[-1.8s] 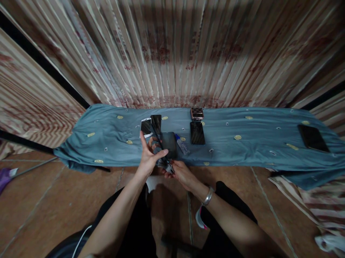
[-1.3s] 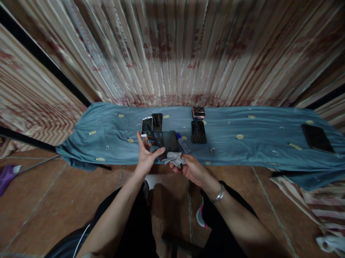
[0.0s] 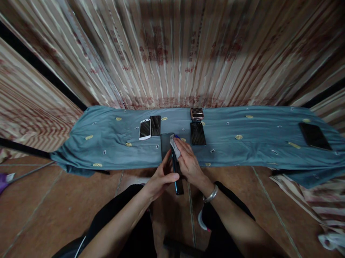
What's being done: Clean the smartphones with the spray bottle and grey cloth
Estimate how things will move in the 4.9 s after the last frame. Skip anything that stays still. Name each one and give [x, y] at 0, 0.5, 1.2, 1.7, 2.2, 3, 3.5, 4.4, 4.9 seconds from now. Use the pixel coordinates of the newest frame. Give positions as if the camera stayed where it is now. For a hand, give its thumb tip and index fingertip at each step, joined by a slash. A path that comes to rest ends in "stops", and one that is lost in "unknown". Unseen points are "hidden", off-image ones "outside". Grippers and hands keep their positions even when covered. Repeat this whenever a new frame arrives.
black smartphone: [176, 171] [172, 165] [167, 159] [170, 163] [176, 171] [174, 164] [174, 159] [166, 159] [158, 154]
grey cloth: [175, 145] [176, 148] [169, 154] [170, 150] [172, 146] [177, 150] [179, 149] [174, 157] [170, 174]
left hand: [180, 175]/[175, 147] [175, 173]/[170, 145] [168, 163]/[165, 145] [173, 166]/[170, 146] [178, 173]/[172, 147] [177, 170]/[168, 145] [176, 166]/[162, 144] [171, 164]/[162, 142] [164, 157]/[143, 142]
right hand: [180, 155]/[171, 138] [179, 154]/[171, 140] [175, 162]/[163, 150] [176, 160]/[165, 147] [178, 157]/[167, 143] [177, 154]/[172, 143] [176, 152]/[173, 142] [172, 162]/[165, 157] [173, 171]/[164, 168]

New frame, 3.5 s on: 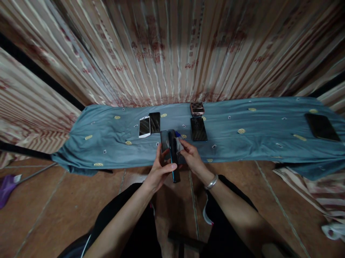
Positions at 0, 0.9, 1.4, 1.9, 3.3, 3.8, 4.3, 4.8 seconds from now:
black smartphone: [174, 156] [166, 157] [158, 152] [158, 149] [169, 143] stops
grey cloth: [179, 146] [174, 154] [171, 171] [169, 168] [177, 156] [177, 154] [179, 154] [181, 155]
left hand: [177, 164]/[161, 141] [171, 162]/[161, 140] [164, 155]/[143, 140] [168, 155]/[143, 141] [168, 154]/[162, 142] [163, 150]/[158, 141] [165, 141]/[165, 140] [166, 141]/[165, 139]
right hand: [176, 149]/[173, 139] [172, 159]/[166, 155] [174, 168]/[164, 166] [171, 168]/[163, 162] [176, 152]/[176, 152] [176, 150]/[176, 150] [178, 148]/[178, 150] [180, 147]/[179, 153]

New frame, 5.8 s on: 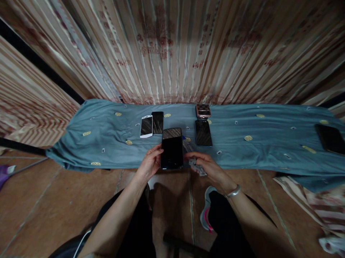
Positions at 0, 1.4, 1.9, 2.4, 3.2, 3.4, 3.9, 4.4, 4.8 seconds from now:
black smartphone: [172, 148] [170, 152] [166, 161] [170, 155] [181, 143] [185, 141] [200, 135] [206, 134] [205, 132]
grey cloth: [197, 167] [190, 178] [189, 185] [191, 180] [197, 169] [201, 169] [215, 164] [218, 157] [217, 152]
left hand: [164, 150]/[161, 145] [158, 143]/[159, 144] [158, 143]/[159, 141] [160, 144]/[164, 145] [176, 158]/[175, 144] [177, 151]/[177, 144] [193, 143]/[192, 138] [204, 148]/[199, 133] [199, 146]/[195, 131]
right hand: [190, 161]/[185, 158] [179, 169]/[184, 174] [177, 175]/[184, 180] [180, 169]/[184, 174] [188, 158]/[187, 161] [192, 157]/[190, 160] [207, 149]/[208, 154] [213, 142]/[210, 147] [210, 137]/[208, 144]

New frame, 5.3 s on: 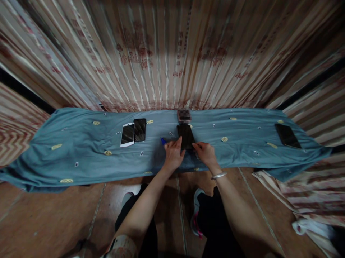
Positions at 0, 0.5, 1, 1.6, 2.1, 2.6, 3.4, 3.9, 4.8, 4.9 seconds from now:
grey cloth: [191, 153] [185, 150] [179, 147] [155, 150] [143, 162] [139, 157] [136, 159] [136, 157] [141, 161] [142, 161]
clear spray bottle with blue cap: [164, 142] [164, 142] [164, 142] [164, 142] [164, 142] [164, 142] [162, 147] [148, 170] [150, 165] [150, 166]
left hand: [183, 150]/[181, 137] [184, 151]/[183, 139] [173, 145]/[174, 142] [154, 155]/[150, 146] [136, 160]/[134, 151] [135, 162]/[138, 158] [134, 158]/[135, 155] [138, 162]/[140, 153] [143, 168]/[145, 155] [143, 168]/[146, 154]
right hand: [192, 144]/[193, 149] [195, 144]/[196, 147] [185, 139]/[182, 133] [162, 139]/[157, 138] [143, 161]/[141, 151] [144, 155]/[141, 146] [164, 150]/[165, 141] [150, 159]/[143, 151] [150, 165]/[144, 156] [150, 165]/[144, 156]

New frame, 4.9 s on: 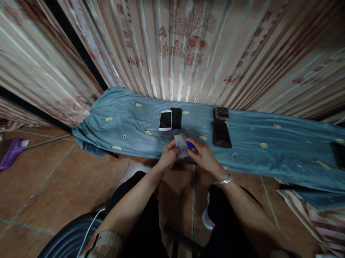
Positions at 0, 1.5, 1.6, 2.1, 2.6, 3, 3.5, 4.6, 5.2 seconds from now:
grey cloth: [181, 145] [187, 141] [192, 140] [201, 142] [205, 143] [199, 142] [216, 124] [194, 138] [201, 131]
clear spray bottle with blue cap: [194, 150] hidden hidden hidden hidden hidden [201, 134] stops
white smartphone: [165, 120] [165, 120] [165, 120] [164, 118] [162, 122] [163, 124] [190, 140] [193, 150] [195, 149]
left hand: [182, 151]/[185, 140] [174, 133]/[174, 129] [170, 130]/[164, 120] [170, 126]/[159, 116] [168, 131]/[156, 117] [164, 130]/[160, 120] [188, 146]/[190, 137] [192, 148]/[197, 147] [192, 149]/[200, 144]
right hand: [188, 150]/[183, 141] [192, 136]/[188, 135] [196, 135]/[193, 133] [207, 135]/[203, 136] [210, 136]/[207, 136] [204, 135]/[201, 135] [214, 129]/[207, 126] [199, 144]/[193, 131] [207, 136]/[202, 124]

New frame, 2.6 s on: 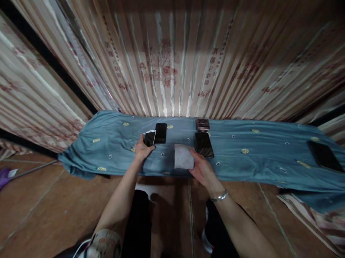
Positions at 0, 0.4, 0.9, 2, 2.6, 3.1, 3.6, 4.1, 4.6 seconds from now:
grey cloth: [184, 157] [180, 155] [191, 138] [172, 153] [180, 145] [182, 145] [178, 145] [179, 145] [177, 148]
white smartphone: [149, 138] [147, 141] [171, 155] [172, 164] [174, 163] [171, 158] stops
left hand: [155, 147]/[143, 135] [147, 147]/[144, 138] [167, 162]/[171, 152] [170, 163]/[176, 161] [169, 165]/[179, 158] [163, 159]/[174, 153] [163, 158]/[172, 151] [167, 161]/[176, 154] [164, 160]/[172, 153]
right hand: [187, 150]/[186, 150] [183, 148]/[182, 148] [190, 143]/[185, 140] [177, 158]/[170, 147] [185, 150]/[180, 138] [185, 151]/[181, 140] [183, 155]/[177, 145] [186, 154]/[179, 143] [182, 158]/[176, 146]

